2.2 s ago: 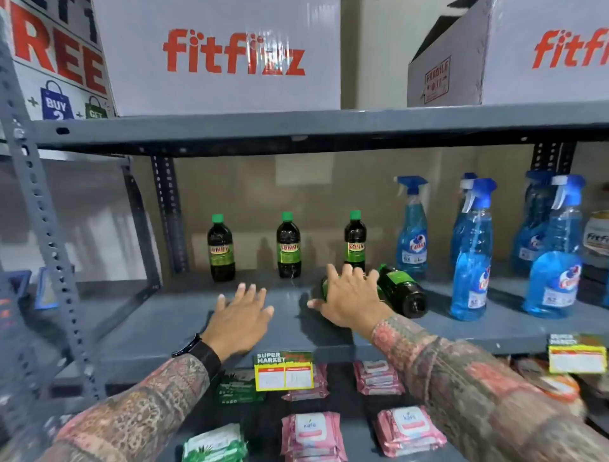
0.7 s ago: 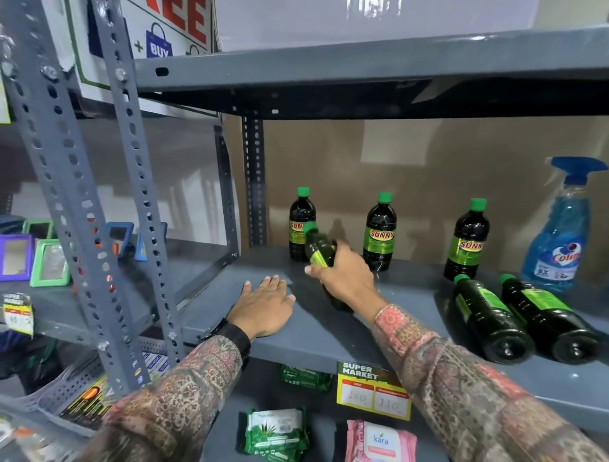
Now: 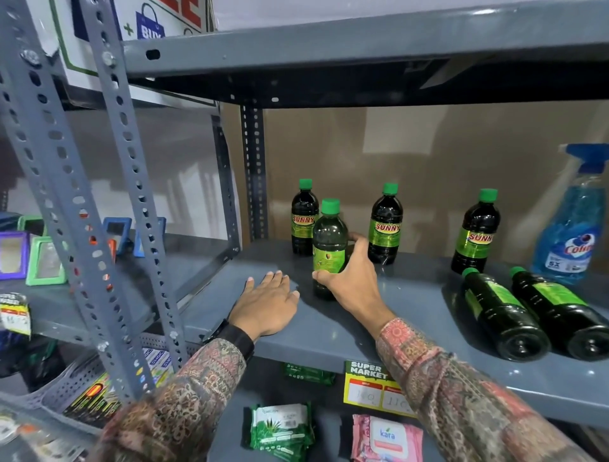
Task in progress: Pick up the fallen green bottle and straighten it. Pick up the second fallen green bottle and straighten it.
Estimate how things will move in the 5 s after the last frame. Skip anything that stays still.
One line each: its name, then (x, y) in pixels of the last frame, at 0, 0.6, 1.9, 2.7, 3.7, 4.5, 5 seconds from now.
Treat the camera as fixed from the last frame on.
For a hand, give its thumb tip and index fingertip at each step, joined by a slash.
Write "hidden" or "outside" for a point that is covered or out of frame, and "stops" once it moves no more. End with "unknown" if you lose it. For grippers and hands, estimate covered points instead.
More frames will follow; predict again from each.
dark green Sunny bottle with green cap: (330, 251) (325, 251) (317, 249) stops
dark green Sunny bottle with green cap: (501, 314) (501, 314) (501, 314) (414, 260) (412, 258) (408, 255) (407, 255)
dark green Sunny bottle with green cap: (561, 313) (561, 313) (561, 313) (561, 313) (561, 313) (561, 313) (546, 298)
left hand: (293, 289)/(285, 272) (293, 290)/(285, 273) (368, 317)/(357, 309) (371, 317)/(362, 294) stops
right hand: (313, 275)/(344, 239) (303, 273)/(335, 245) (402, 295)/(421, 263) (391, 269)/(437, 229) (396, 284)/(426, 254) (396, 278)/(412, 255) (511, 303)/(555, 280)

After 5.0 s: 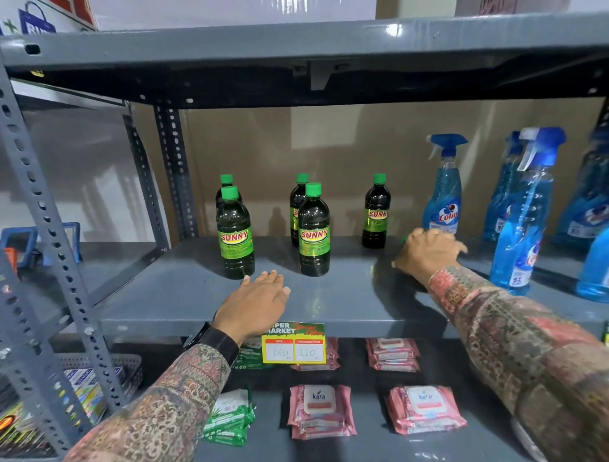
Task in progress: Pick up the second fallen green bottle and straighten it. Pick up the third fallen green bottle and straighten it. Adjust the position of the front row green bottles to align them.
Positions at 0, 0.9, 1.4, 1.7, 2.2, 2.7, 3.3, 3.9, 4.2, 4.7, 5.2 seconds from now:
dark green Sunny bottle with green cap: (235, 235) (235, 235) (235, 235) (235, 235) (235, 235) (235, 235) (235, 235) (235, 236) (229, 244) stops
dark green Sunny bottle with green cap: (419, 253) (388, 232) (388, 230) (384, 231) stops
left hand: (284, 287)/(279, 272) (284, 288)/(279, 272) (286, 287)/(280, 270) (284, 288)/(278, 271) (285, 288)/(279, 273) (284, 288)/(279, 271) (224, 270)/(230, 265) (226, 257)/(222, 229) (220, 265)/(216, 234) (205, 272)/(198, 248) (309, 249)/(293, 219)
right hand: (396, 262)/(426, 240) (362, 245)/(405, 221) (368, 244)/(401, 228) (364, 244)/(399, 227) (366, 245)/(399, 227) (371, 249)/(390, 230) (321, 231)/(322, 228) (228, 271)/(248, 239) (223, 280)/(243, 244) (241, 287)/(261, 247) (314, 264)/(336, 226)

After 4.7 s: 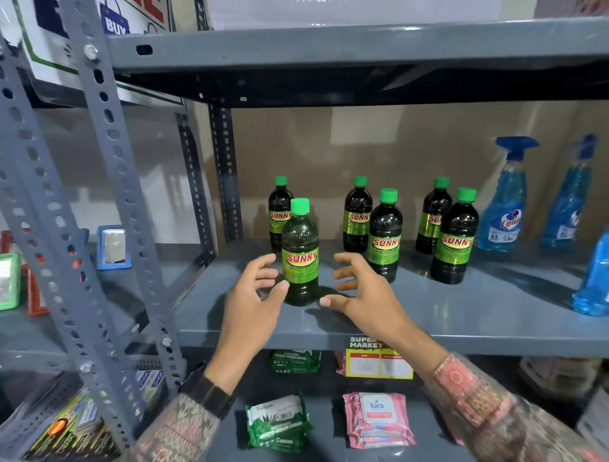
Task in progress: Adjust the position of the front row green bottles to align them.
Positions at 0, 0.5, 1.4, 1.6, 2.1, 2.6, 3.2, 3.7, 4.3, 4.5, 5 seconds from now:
dark green Sunny bottle with green cap: (301, 254) (301, 254) (301, 254) (301, 254) (301, 254) (301, 254) (301, 254) (301, 254) (279, 255) (275, 256) (269, 255)
dark green Sunny bottle with green cap: (384, 237) (384, 238) (391, 251) stops
dark green Sunny bottle with green cap: (456, 238) (456, 238) (456, 238) (456, 238) (456, 238) (459, 241) (472, 250) stops
left hand: (284, 282)/(277, 257) (384, 258)/(362, 225) (390, 269)/(386, 240) (375, 279)/(361, 253) (466, 263)/(448, 224) (463, 262)/(451, 240) (473, 283)/(447, 249) (293, 265)/(291, 250) (272, 273)/(270, 244) (255, 248)/(266, 237) (229, 239)/(267, 238)
right hand: (320, 298)/(335, 256) (387, 273)/(404, 233) (392, 287)/(399, 250) (411, 301)/(414, 265) (463, 275)/(472, 243) (461, 276)/(465, 244) (484, 283)/(501, 255) (331, 292)/(335, 261) (280, 283)/(292, 252) (280, 261)/(293, 242) (281, 251)/(269, 241)

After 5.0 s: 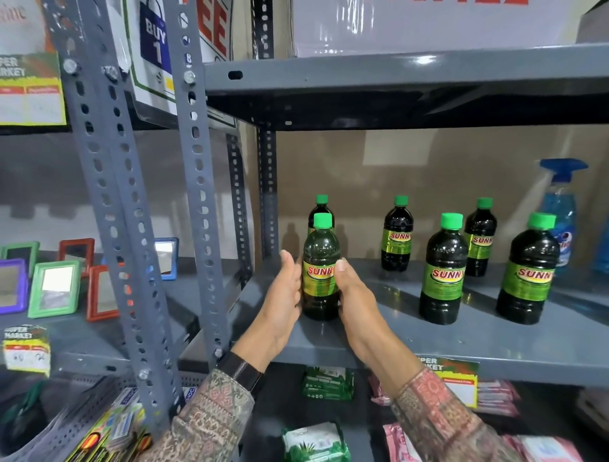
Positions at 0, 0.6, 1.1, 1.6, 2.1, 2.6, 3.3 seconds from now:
dark green Sunny bottle with green cap: (528, 271) (528, 271) (528, 271) (528, 271) (528, 271) (528, 271) (542, 271)
left hand: (289, 250)/(321, 251) (346, 275)/(353, 265) (443, 280)/(435, 256) (433, 284)/(436, 251) (435, 287)/(427, 252) (537, 293)/(521, 259) (561, 291)/(546, 259)
right hand: (335, 265)/(322, 255) (417, 277)/(410, 259) (458, 282)/(458, 268) (452, 257)/(442, 252) (458, 266)/(449, 256) (588, 266)/(593, 252) (569, 257)/(560, 243)

